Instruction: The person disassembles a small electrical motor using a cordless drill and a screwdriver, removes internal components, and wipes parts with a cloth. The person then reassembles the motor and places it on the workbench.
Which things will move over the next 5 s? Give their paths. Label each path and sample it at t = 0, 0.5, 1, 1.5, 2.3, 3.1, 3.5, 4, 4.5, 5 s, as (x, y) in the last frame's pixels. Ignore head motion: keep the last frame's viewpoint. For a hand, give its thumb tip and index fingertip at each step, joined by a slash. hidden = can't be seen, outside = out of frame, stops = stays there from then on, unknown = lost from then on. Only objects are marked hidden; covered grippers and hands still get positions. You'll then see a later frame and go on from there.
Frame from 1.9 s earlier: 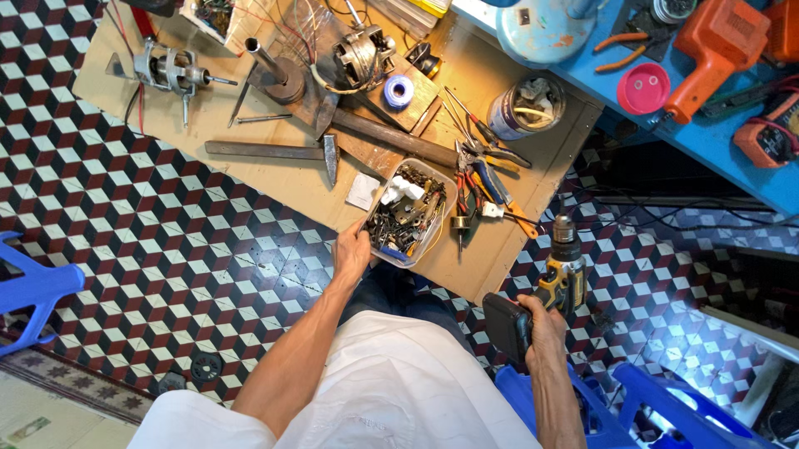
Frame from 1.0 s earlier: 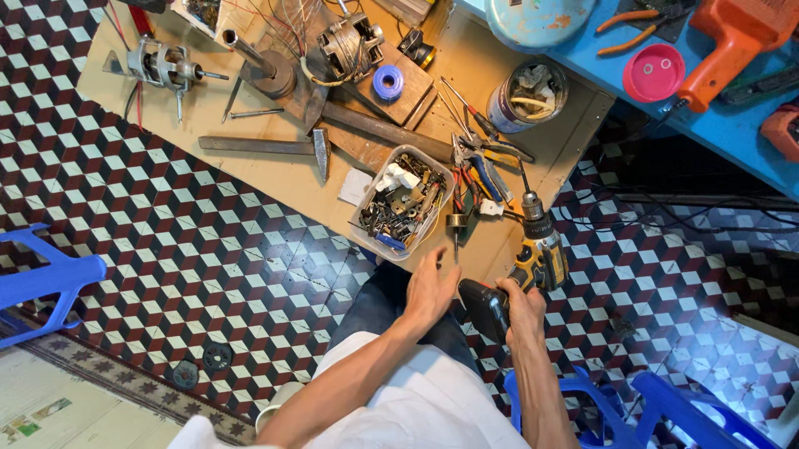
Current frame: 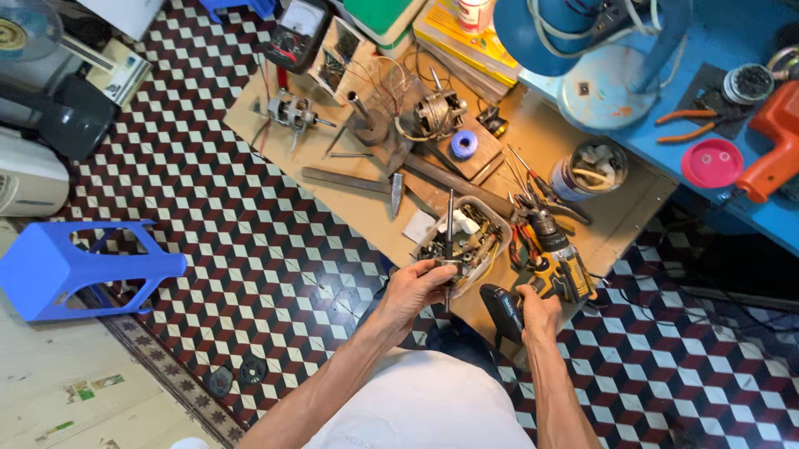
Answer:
yellow and black cordless drill: (554, 269) (532, 220) (544, 196) stops
small electric motor with wound coils: (438, 114) (438, 114) (438, 114) (430, 92) (402, 52) (394, 71) (394, 77) (392, 83) stops
metal rotor with long shaft: (448, 264) (389, 168) (380, 123) (421, 164) (435, 60) (399, 15) (408, 39) (398, 42) (395, 41) (401, 51)
left hand: (449, 269)/(455, 268) (400, 177)/(414, 190) (394, 137)/(403, 168) (443, 120)/(426, 58) (394, 88)/(406, 9) (379, 96)/(405, 29) (379, 101)/(406, 36) (382, 107)/(405, 42) (384, 108)/(405, 41) (385, 107)/(411, 46)
right hand: (521, 285)/(526, 285) (504, 239)/(522, 242) (385, 156)/(416, 149) (428, 192)/(448, 199) (428, 123)/(475, 117) (407, 101)/(436, 73) (412, 95)/(449, 96) (405, 93)/(442, 89) (402, 92)/(440, 85) (407, 102)/(443, 96)

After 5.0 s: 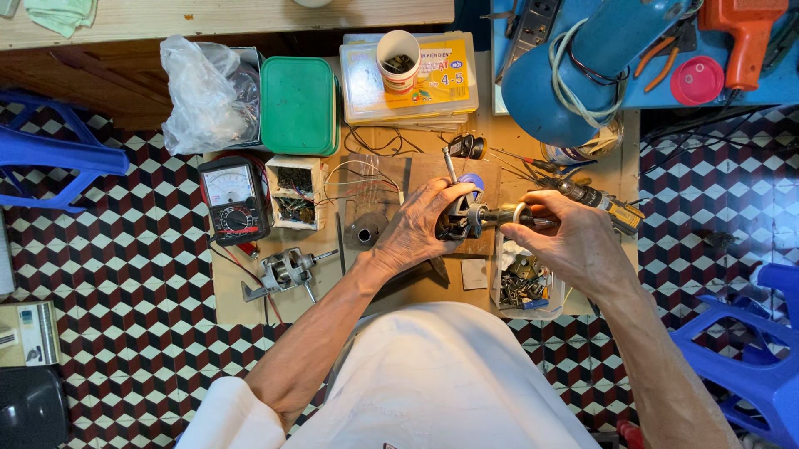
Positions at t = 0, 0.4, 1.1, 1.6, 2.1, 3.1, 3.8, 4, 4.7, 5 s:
small electric motor with wound coils: (458, 216) (458, 216) (462, 215) (462, 214) (454, 213) (378, 177) (362, 183) (363, 176) (385, 190) (394, 197)
metal rotor with long shaft: (512, 216) (512, 216) (515, 215) (518, 216) (529, 215) (511, 233) (426, 188) (392, 222) stops
left hand: (462, 238)/(471, 185) (464, 237)/(471, 186) (467, 239)/(475, 187) (466, 236)/(475, 184) (451, 233)/(468, 181) (386, 185)/(367, 159) (329, 169)/(344, 162) (325, 162)/(343, 155) (346, 171)/(406, 172) (356, 178)/(411, 185)
right hand: (507, 235)/(521, 206) (509, 235)/(521, 211) (509, 231)/(524, 215) (510, 229)/(527, 213) (524, 227)/(541, 207) (523, 237)/(524, 233) (421, 196)/(433, 173) (403, 232)/(400, 204) (422, 274)/(426, 263) (425, 305)/(435, 269)

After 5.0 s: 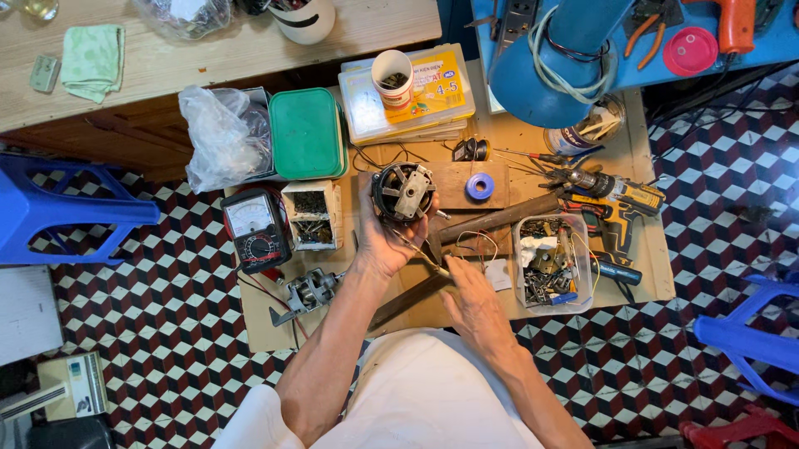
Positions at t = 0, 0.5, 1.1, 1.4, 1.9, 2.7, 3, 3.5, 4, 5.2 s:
yellow and black cordless drill: (621, 202) (621, 202) (621, 202) (621, 202) (689, 221) (594, 240) (588, 236) (584, 238) (587, 240) (577, 241)
small electric motor with wound coils: (403, 192) (337, 178) (230, 343) (423, 294) (444, 226) (452, 214) stops
left hand: (366, 178)/(418, 179) (280, 171)/(358, 160) (169, 365)/(249, 282) (371, 299)/(412, 260) (405, 212)/(439, 205) (423, 193)/(445, 198) stops
right hand: (445, 293)/(450, 257) (561, 340)/(577, 322) (639, 235)/(643, 233) (595, 231)/(599, 227) (655, 235)/(666, 222) (566, 260)/(565, 245) (562, 257)/(560, 240) (560, 261)/(558, 240) (558, 263)/(556, 254) (550, 265)/(549, 251)

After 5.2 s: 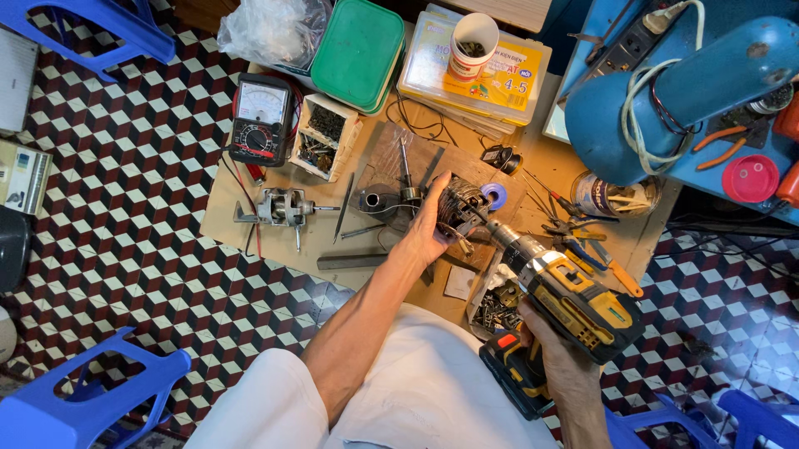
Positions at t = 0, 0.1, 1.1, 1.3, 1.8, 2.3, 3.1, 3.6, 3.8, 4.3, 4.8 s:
yellow and black cordless drill: (564, 299) (564, 299) (541, 308) (531, 309) (560, 311) (552, 304) (551, 306) (554, 310) (547, 307) stops
left hand: (445, 174)/(464, 190) (445, 174)/(463, 190) (441, 171)/(464, 188) (436, 170)/(462, 185) (423, 167)/(463, 186) stops
right hand: (526, 309)/(532, 295) (525, 309)/(531, 295) (506, 321)/(521, 297) (501, 331)/(513, 310) (524, 326)/(533, 304) (516, 318)/(530, 298) (518, 327)/(517, 305) (517, 320)/(527, 298) (515, 318)/(527, 295) stops

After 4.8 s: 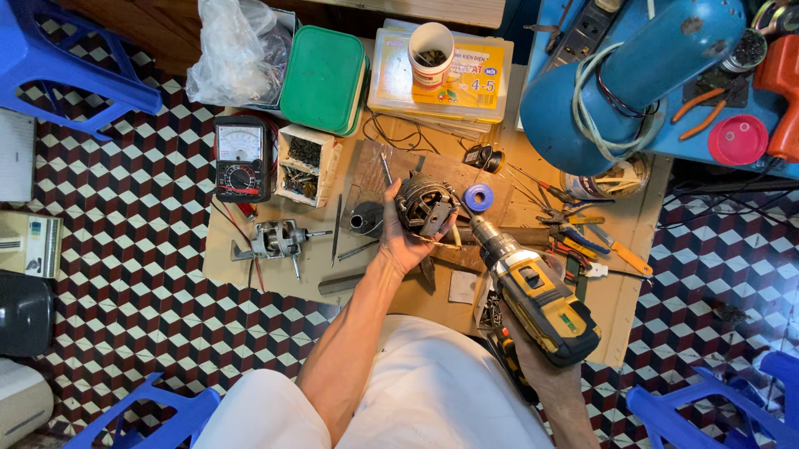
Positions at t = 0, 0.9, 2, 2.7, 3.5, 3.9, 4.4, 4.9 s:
yellow and black cordless drill: (536, 298) (538, 300) (548, 301) (551, 323) (533, 304) (533, 297) (529, 283) (532, 287)
right hand: (503, 315)/(515, 294) (504, 317)/(513, 296) (509, 320)/(515, 304) (513, 346)/(516, 321) (500, 323)/(510, 305) (503, 315)/(505, 305) (497, 300)/(500, 294) (498, 303)/(506, 284)

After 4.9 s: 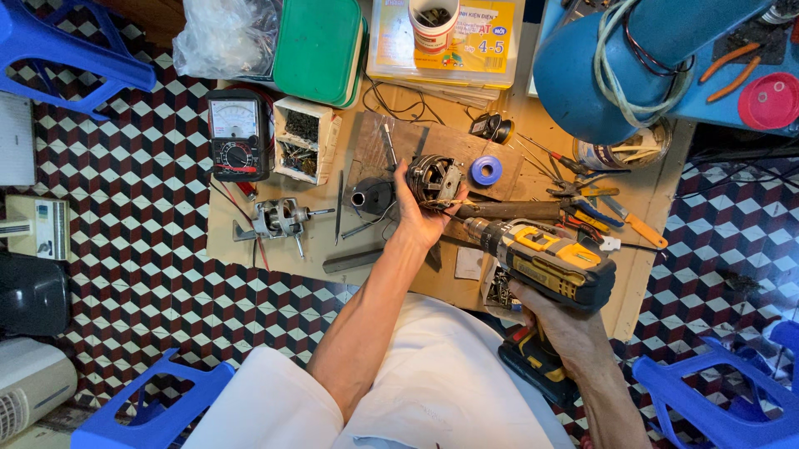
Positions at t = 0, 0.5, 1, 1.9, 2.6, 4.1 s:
yellow and black cordless drill: (549, 271) (552, 268) (554, 269) (558, 273) (562, 277) (566, 280)
right hand: (513, 288)/(522, 267) (514, 283)/(516, 273) (516, 286)/(518, 277) (520, 289)/(523, 277) (528, 296)/(530, 288) (532, 299)/(535, 291)

